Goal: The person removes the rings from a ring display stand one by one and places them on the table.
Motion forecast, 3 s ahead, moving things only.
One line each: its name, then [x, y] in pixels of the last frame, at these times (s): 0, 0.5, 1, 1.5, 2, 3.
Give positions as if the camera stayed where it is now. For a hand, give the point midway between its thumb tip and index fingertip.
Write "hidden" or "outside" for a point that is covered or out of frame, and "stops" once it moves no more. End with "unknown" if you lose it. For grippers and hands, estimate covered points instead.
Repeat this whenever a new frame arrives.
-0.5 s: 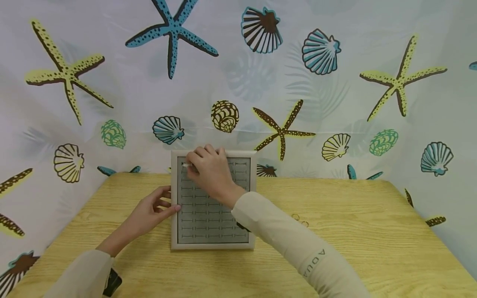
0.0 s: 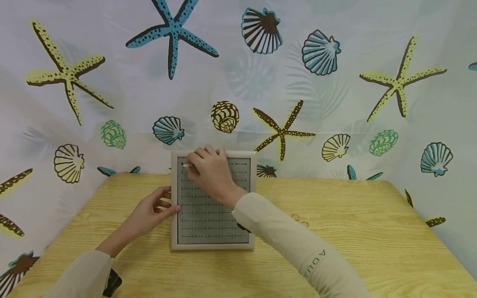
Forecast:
white ring: [186, 165] [193, 165] [221, 174] [258, 184] [293, 198] [313, 223]
right hand: [182, 162] [188, 162] [213, 171] [246, 180] [277, 193] [295, 217]

